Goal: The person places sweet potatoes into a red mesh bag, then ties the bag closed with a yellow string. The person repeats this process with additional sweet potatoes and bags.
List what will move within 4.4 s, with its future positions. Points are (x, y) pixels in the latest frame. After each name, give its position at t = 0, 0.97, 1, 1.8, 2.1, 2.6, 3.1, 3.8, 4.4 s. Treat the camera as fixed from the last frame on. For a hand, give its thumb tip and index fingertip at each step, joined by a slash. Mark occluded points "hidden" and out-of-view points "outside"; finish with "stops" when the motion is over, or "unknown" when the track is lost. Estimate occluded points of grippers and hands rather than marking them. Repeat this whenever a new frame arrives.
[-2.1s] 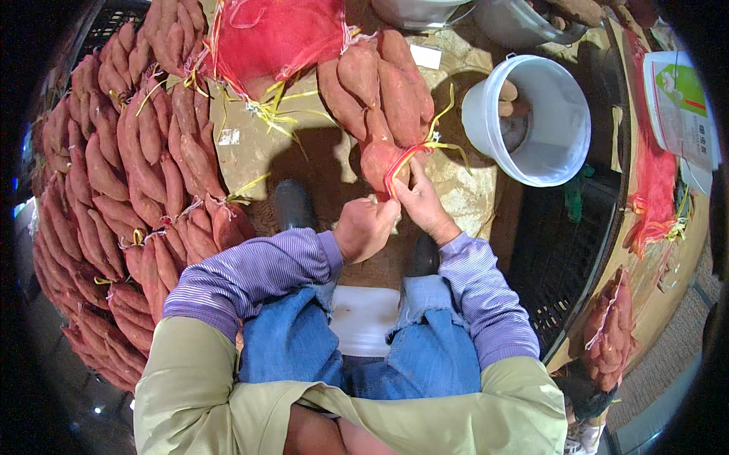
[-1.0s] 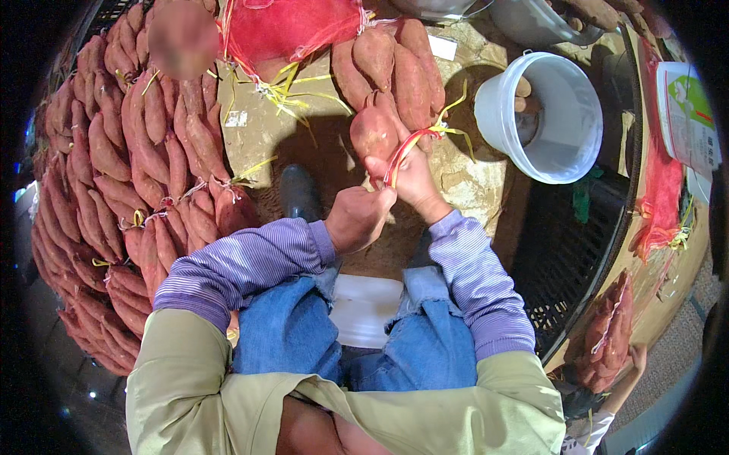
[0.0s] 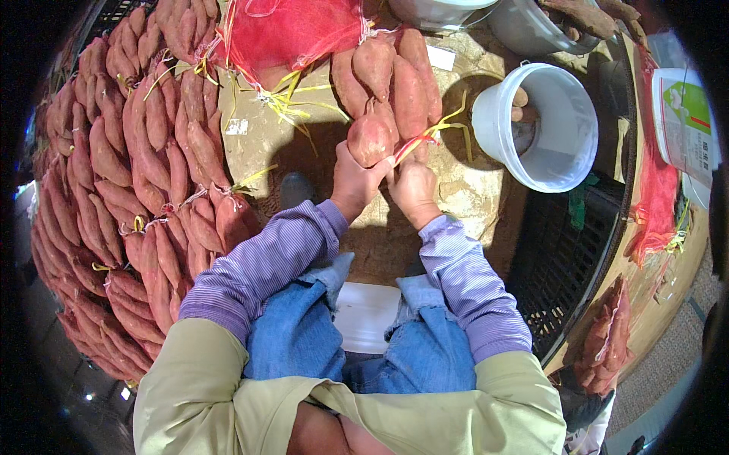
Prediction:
red mesh bag of sweet potatoes with yellow drawstring: (386, 96) (388, 95) (388, 94) (393, 97) (398, 96) (402, 90) (399, 87) stops
sweet potato: (519, 97) (519, 97) (519, 97) (519, 97) (519, 97) (517, 96) (514, 207) (431, 148) (422, 127)
left hand: (386, 154)/(364, 141) (370, 182)/(360, 188) (370, 185)/(360, 191) (383, 203)/(373, 203) (393, 199)/(381, 198) (393, 152)/(393, 143) (411, 145)/(411, 137) (419, 147)/(420, 142) (422, 162)/(428, 151)
right hand: (386, 165)/(401, 156) (362, 167)/(369, 151) (364, 169)/(370, 150) (377, 161)/(405, 142) (387, 166)/(406, 161) (514, 108)/(524, 83) (514, 209)/(524, 181) (413, 157)/(426, 130) (404, 141)/(413, 109)

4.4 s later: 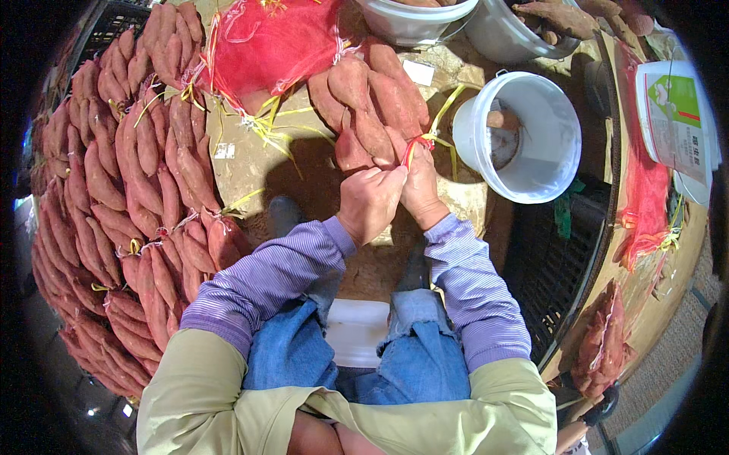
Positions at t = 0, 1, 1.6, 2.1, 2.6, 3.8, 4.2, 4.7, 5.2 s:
sweet potato: (501, 119) (492, 120) (446, 201) (418, 157) (418, 150) (412, 178) (427, 191) (431, 221) (423, 176)
left hand: (400, 182)/(405, 171) (380, 154)/(378, 152) (392, 155)/(389, 153) (403, 173)/(405, 163) (400, 167)/(402, 164) (379, 184)/(373, 186) (370, 175)/(364, 181) (377, 177)/(374, 178) (381, 192)/(377, 179)
right hand: (384, 160)/(390, 129) (494, 122)/(496, 109) (448, 207)/(441, 192) (406, 163)/(423, 141) (406, 154)/(412, 146) (402, 185)/(422, 167) (430, 212)/(444, 201) (428, 218)/(428, 212) (410, 181)/(421, 173)

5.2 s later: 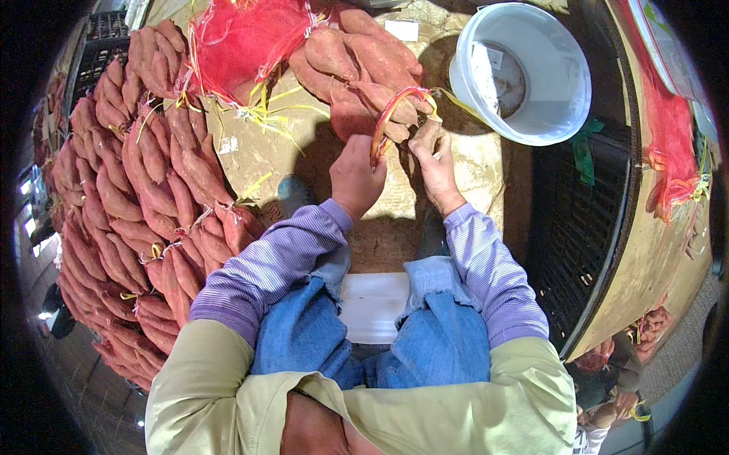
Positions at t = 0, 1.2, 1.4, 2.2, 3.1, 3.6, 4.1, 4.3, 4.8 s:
red mesh bag of sweet potatoes with yellow drawstring: (360, 75) (368, 69) (367, 69) (354, 66) (350, 68) (342, 87) (306, 231) (315, 345) (355, 376)
sweet potato: (426, 134) (383, 127) (379, 128) hidden hidden hidden hidden hidden hidden
left hand: (384, 156)/(377, 144) (374, 128)/(383, 110) (373, 126)/(383, 107) (372, 134)/(391, 109) (368, 134)/(373, 109) (353, 146)/(348, 156) (308, 186)/(288, 146) (332, 276)/(334, 214) (341, 358)/(350, 321)
right hand: (414, 141)/(427, 132) (375, 138)/(373, 117) (371, 133)/(372, 117) (368, 134)/(366, 121) (417, 161)/(430, 175) (349, 197)/(379, 212) (146, 365)/(235, 406) outside (285, 439)/(302, 433)

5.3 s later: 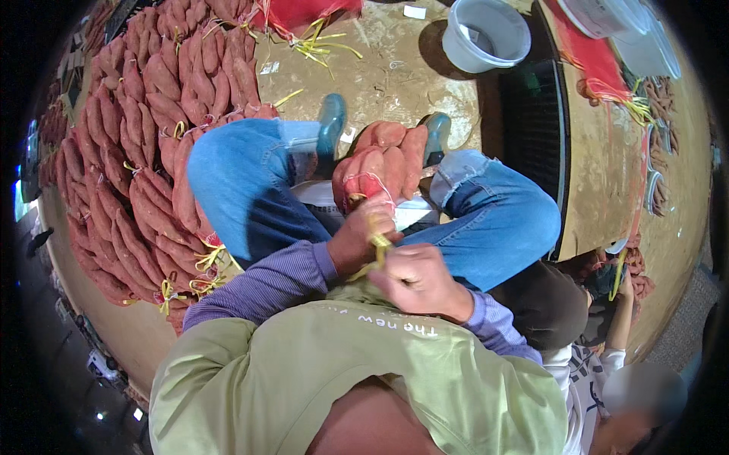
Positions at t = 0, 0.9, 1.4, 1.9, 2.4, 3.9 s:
red mesh bag of sweet potatoes with yellow drawstring: (379, 166) (369, 165) (351, 161) (387, 151) (402, 129) (349, 153)
left hand: (398, 239)/(399, 227) (470, 215)/(462, 234) (513, 212)/(499, 212) (347, 137)/(363, 153) (451, 132)/(400, 115) (351, 173)/(327, 147)
right hand: (380, 265)/(398, 271) (418, 167)/(416, 165) (420, 162)/(404, 173) (483, 134)/(474, 158) (487, 170)/(471, 179) (400, 106)/(393, 144)

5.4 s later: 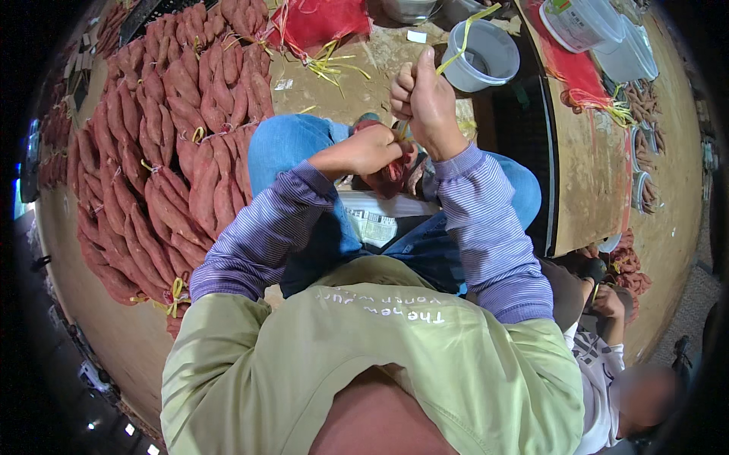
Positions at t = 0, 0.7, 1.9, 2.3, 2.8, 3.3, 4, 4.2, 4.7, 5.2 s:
left hand: (403, 145)/(404, 153) (391, 145)/(396, 142) (357, 140)/(358, 146) (370, 116)/(384, 135) (405, 158)/(405, 153) (395, 144)/(398, 144) (395, 151)/(395, 141) (394, 151)/(395, 141) (365, 128)/(371, 142) (352, 121)/(359, 133)
right hand: (436, 47)/(418, 87) (404, 143)/(395, 143) (444, 144)/(439, 151) (449, 129)/(447, 139) (405, 124)/(408, 126) (410, 148)/(405, 151) (400, 142)/(390, 135) (397, 146)/(393, 146) (437, 136)/(433, 141) (442, 141)/(433, 143)

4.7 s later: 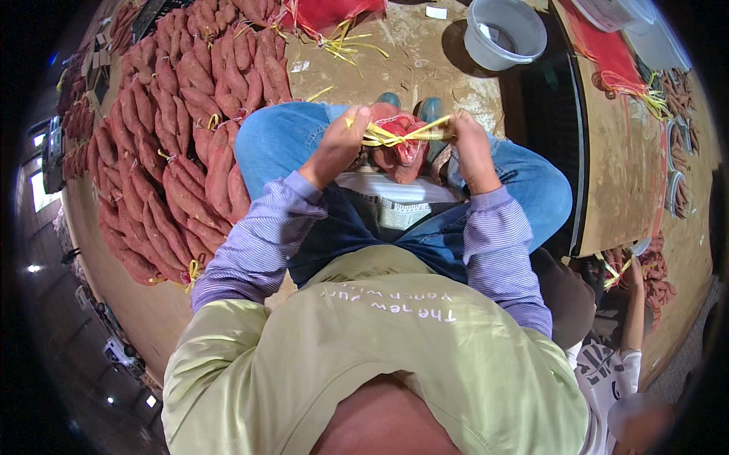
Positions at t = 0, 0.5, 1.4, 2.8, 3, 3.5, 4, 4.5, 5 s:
red mesh bag of sweet potatoes with yellow drawstring: (398, 143) (392, 138) (401, 159) outside outside outside (205, 6) (212, 2) (212, 2)
left hand: (367, 110)/(375, 124) (358, 102)/(367, 114) (418, 133)/(402, 119) outside (308, 3)/outside (256, 10)/(265, 14) (236, 22)/(226, 6) (311, 29)/(299, 35) (301, 4)/(299, 1)
right hand: (450, 116)/(447, 122) (460, 121)/(451, 124) (416, 111)/(392, 111) outside (340, 2)/outside (275, 11)/(279, 13) (247, 46)/(245, 49) (356, 75)/(355, 78) (368, 37)/(371, 36)

